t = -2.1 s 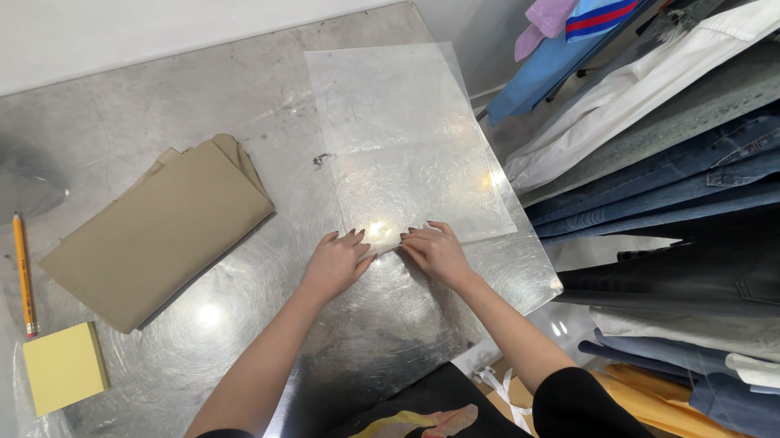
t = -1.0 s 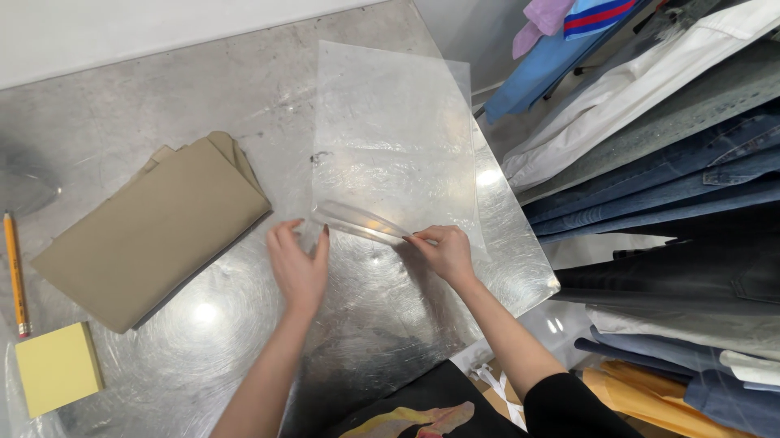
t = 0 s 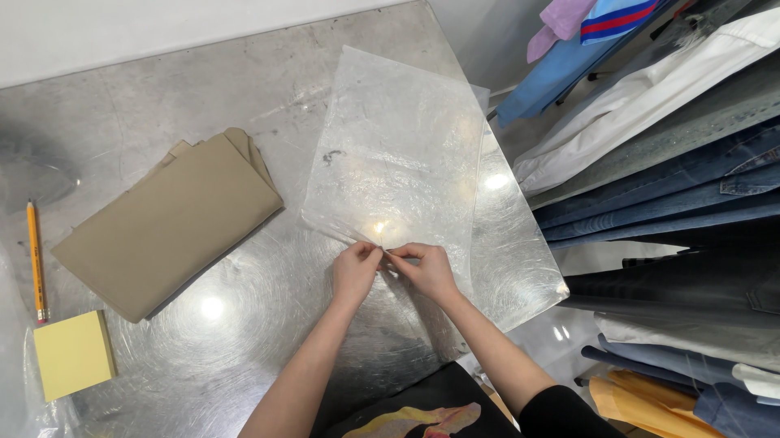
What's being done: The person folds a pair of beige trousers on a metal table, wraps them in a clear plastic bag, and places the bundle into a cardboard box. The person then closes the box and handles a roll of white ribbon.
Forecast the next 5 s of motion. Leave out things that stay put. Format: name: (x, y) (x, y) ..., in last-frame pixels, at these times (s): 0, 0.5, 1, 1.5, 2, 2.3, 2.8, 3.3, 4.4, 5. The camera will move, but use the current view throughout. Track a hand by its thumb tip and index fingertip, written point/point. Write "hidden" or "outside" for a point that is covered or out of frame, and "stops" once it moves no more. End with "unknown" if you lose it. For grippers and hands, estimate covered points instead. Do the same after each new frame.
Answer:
clear plastic bag: (397, 168) (396, 169) (395, 170) (396, 172) (395, 172) (395, 173) (395, 173) (394, 173) (392, 172) (403, 187)
left hand: (381, 251)/(383, 252) (379, 257)/(380, 253) (378, 261)/(379, 256) (379, 263)/(377, 259) (378, 265)/(377, 261) (375, 268)/(377, 262) (377, 268)/(377, 262) (378, 266)/(379, 265) (319, 264)/(331, 273) (370, 260)/(376, 255)
right hand: (389, 259)/(386, 256) (392, 258)/(383, 255) (391, 261)/(381, 258) (389, 264)/(379, 262) (389, 266)/(378, 266) (388, 269)/(379, 268) (388, 268)/(379, 263) (384, 270)/(378, 266) (433, 190)/(439, 200) (405, 208)/(411, 219)

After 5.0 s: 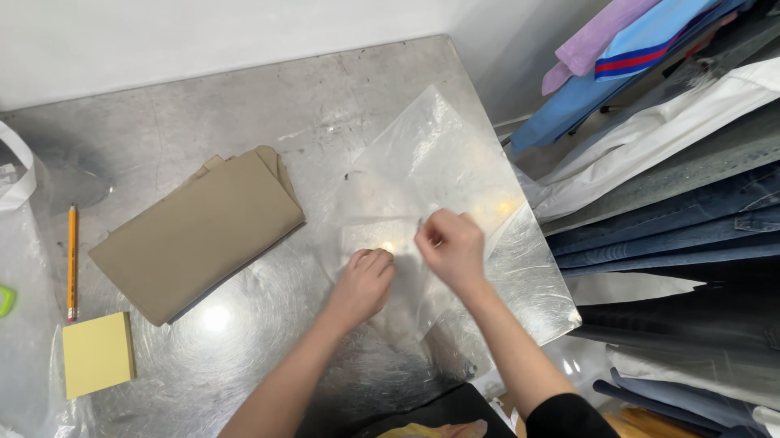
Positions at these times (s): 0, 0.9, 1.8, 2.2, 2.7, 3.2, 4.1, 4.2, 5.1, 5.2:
clear plastic bag: (420, 209) (436, 192) (414, 209) (405, 207) (398, 212) (401, 205) (400, 196) (401, 195) (414, 191) (413, 191)
folded beige trousers: (202, 234) (202, 234) (196, 238) (199, 242) (224, 306) (224, 303) (222, 306) (218, 306) (264, 288) (265, 286)
left hand: (385, 278)/(391, 274) (416, 249)/(422, 218) (260, 278)/(245, 240) (212, 269)/(206, 242) (292, 326)/(251, 300) (239, 263)/(205, 241) (240, 271)/(225, 255) (236, 277)/(220, 256) (291, 256)/(291, 244) (292, 254)/(289, 242)
right hand: (422, 229)/(428, 240) (381, 266)/(397, 279) (373, 233)/(381, 249) (363, 224)/(369, 242) (352, 227)/(365, 247) (350, 226)/(360, 240) (348, 225)/(359, 239) (350, 225)/(359, 240) (375, 229)/(378, 243) (373, 227)/(377, 241)

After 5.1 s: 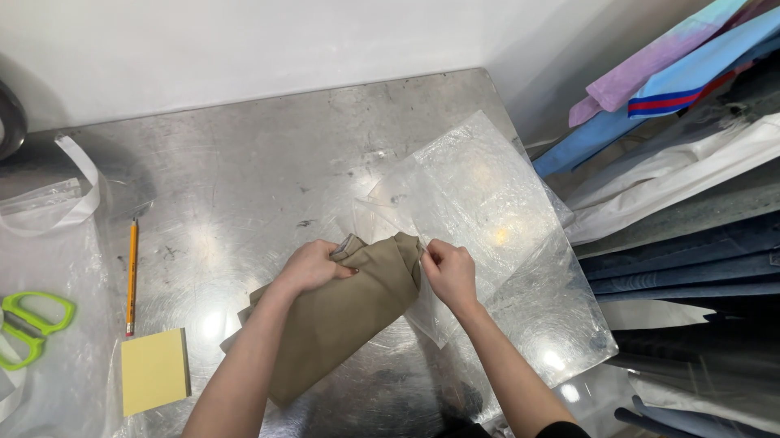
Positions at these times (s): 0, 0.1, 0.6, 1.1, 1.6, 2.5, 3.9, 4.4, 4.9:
folded beige trousers: (334, 310) (334, 309) (345, 314) (383, 275) (389, 273) (422, 229) (451, 227) (457, 224) (459, 222)
left hand: (355, 280)/(350, 266) (355, 277)/(347, 265) (375, 286)/(367, 270) (408, 237)/(396, 223) (348, 379)/(370, 313) (430, 298)/(437, 273) (410, 285)/(403, 250) (414, 289)/(411, 250) (425, 279)/(423, 261)
right hand: (429, 254)/(431, 268) (428, 252)/(432, 266) (428, 245)/(435, 268) (409, 282)/(415, 299) (410, 299)/(423, 300) (432, 306)/(438, 313) (468, 309)/(468, 322) (466, 314)/(458, 323) (457, 321)/(456, 332)

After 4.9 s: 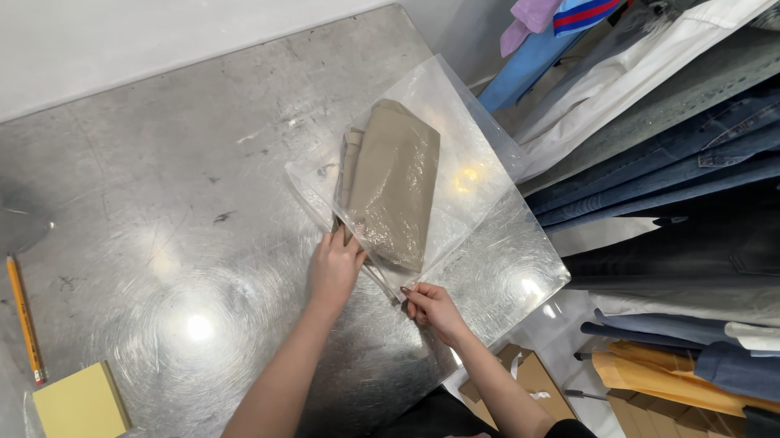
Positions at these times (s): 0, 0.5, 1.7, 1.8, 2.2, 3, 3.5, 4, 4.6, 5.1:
clear plastic bag: (409, 174) (419, 175) (342, 178) (320, 185) (287, 201) (295, 200) (295, 197) (279, 189) (270, 183) (274, 183)
folded beige trousers: (390, 186) (413, 180) (344, 196) (331, 201) (313, 210) (315, 205) (311, 200) (283, 182) (276, 184) (273, 186)
left hand: (366, 254)/(361, 236) (403, 254)/(395, 224) (286, 296)/(291, 306) (301, 313)/(304, 327) (354, 311)/(310, 296) (365, 265)/(364, 272) (362, 269)/(370, 277) (349, 268)/(363, 276) (385, 200)/(388, 183) (407, 187)/(408, 193)
right hand: (405, 290)/(406, 301) (412, 293)/(414, 302) (418, 218)/(421, 216) (409, 207)/(413, 205) (433, 222)/(438, 223) (371, 268)/(373, 232) (354, 229)/(341, 206) (341, 201)/(313, 185) (332, 206)/(330, 177) (338, 198)/(355, 170)

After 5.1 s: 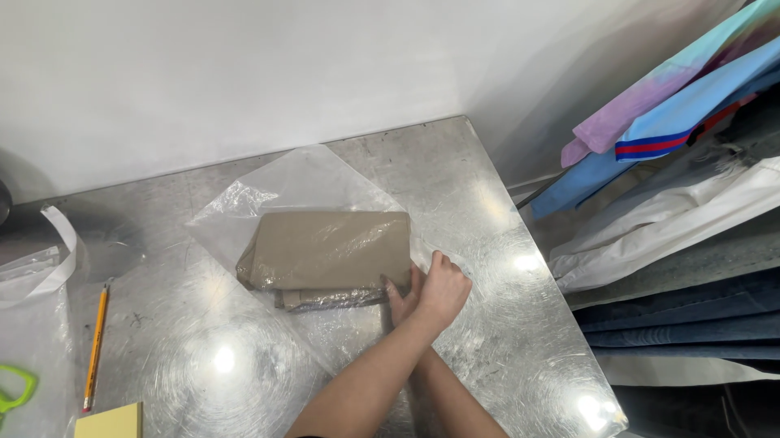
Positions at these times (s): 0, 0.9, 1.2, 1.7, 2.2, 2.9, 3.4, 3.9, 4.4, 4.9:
clear plastic bag: (329, 255) (328, 264) (317, 271) (329, 274) (325, 269) (318, 267) (306, 265) (305, 264) (309, 274) (313, 299)
folded beige trousers: (328, 257) (305, 239) (304, 242) (301, 242) (299, 234) (280, 205) (266, 199) (272, 204) (265, 210) (276, 232)
left hand: (451, 282)/(451, 287) (453, 309)/(443, 319) (418, 317)/(408, 299) (318, 391)/(322, 409) (333, 390)/(326, 411) (321, 397)/(317, 414) (315, 397)/(307, 416) (301, 401)/(296, 420) (300, 403)/(303, 427) outside
right hand: (384, 278)/(404, 254) (364, 240)/(370, 217) (354, 253)/(378, 220) (305, 298)/(337, 247) (300, 280)/(316, 229) (292, 250)/(298, 195) (237, 258)/(253, 202) (353, 299)/(366, 259) (450, 284)/(454, 283) (442, 333)/(450, 349)

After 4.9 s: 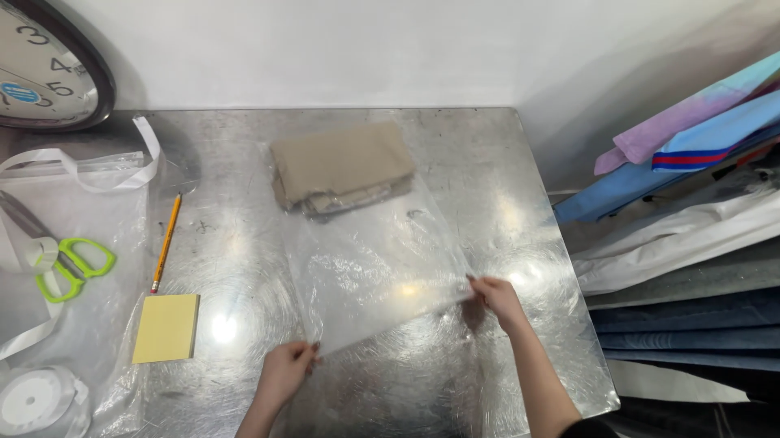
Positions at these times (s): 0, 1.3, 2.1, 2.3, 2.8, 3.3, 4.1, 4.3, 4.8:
clear plastic bag: (366, 231) (364, 258) (363, 247) (358, 219) (357, 217) (359, 226) (355, 232) stops
folded beige trousers: (342, 168) (361, 206) (359, 194) (355, 167) stops
left hand: (316, 346)/(318, 365) (328, 205)/(306, 181) (341, 237)/(331, 201) (338, 206)/(325, 170) (315, 305)/(298, 272) (333, 322)/(323, 289) (249, 347)/(258, 319) (262, 336)/(277, 312) (279, 308)/(294, 288)
right hand: (472, 284)/(478, 297) (404, 190)/(425, 168) (377, 227)/(395, 191) (373, 202)/(392, 169) (420, 282)/(440, 253) (406, 310)/(423, 280) (447, 319)/(464, 302) (439, 308)/(452, 299) (457, 287)/(452, 293)

